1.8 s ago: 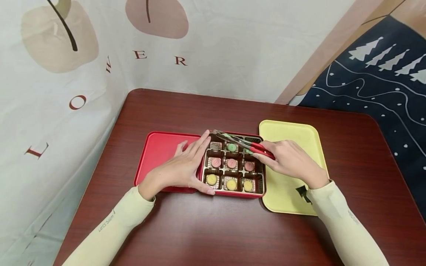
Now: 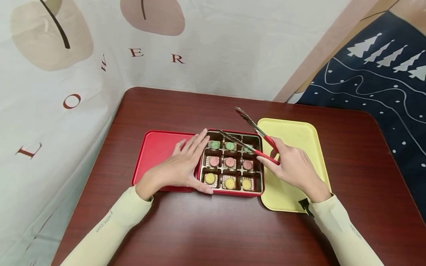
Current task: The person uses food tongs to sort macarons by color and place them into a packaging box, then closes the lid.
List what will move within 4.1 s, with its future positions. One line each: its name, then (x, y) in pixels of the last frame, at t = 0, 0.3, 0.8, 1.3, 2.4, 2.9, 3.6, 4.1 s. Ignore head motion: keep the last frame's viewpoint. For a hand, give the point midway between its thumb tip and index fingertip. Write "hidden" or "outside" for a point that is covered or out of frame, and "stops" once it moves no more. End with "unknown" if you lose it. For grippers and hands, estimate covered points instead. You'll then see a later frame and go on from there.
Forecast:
red-handled metal tongs: (258, 143) (270, 146) (315, 151) (345, 159) (342, 171) stops
right hand: (259, 151) (271, 154) (311, 162) (338, 175) (340, 180) (347, 165) (281, 147) (252, 161)

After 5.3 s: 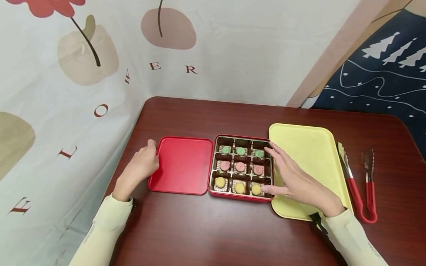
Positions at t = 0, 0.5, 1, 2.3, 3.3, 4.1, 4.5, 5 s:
red square box lid: (182, 165) (180, 163) (180, 146) (236, 116) (250, 110) (249, 136) (244, 156) (243, 170)
left hand: (150, 153) (145, 158) (139, 142) (197, 109) (211, 108) (208, 133) (205, 152) (205, 168)

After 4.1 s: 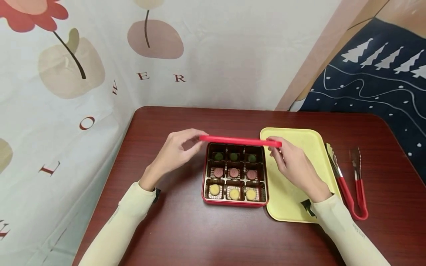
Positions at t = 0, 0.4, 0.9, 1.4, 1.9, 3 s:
red square box lid: (240, 140) (236, 161) (237, 175) stops
left hand: (199, 140) (197, 159) (198, 176) (194, 181) (195, 199) (200, 174)
right hand: (265, 145) (265, 161) (263, 176) (264, 182) (264, 206) (261, 180)

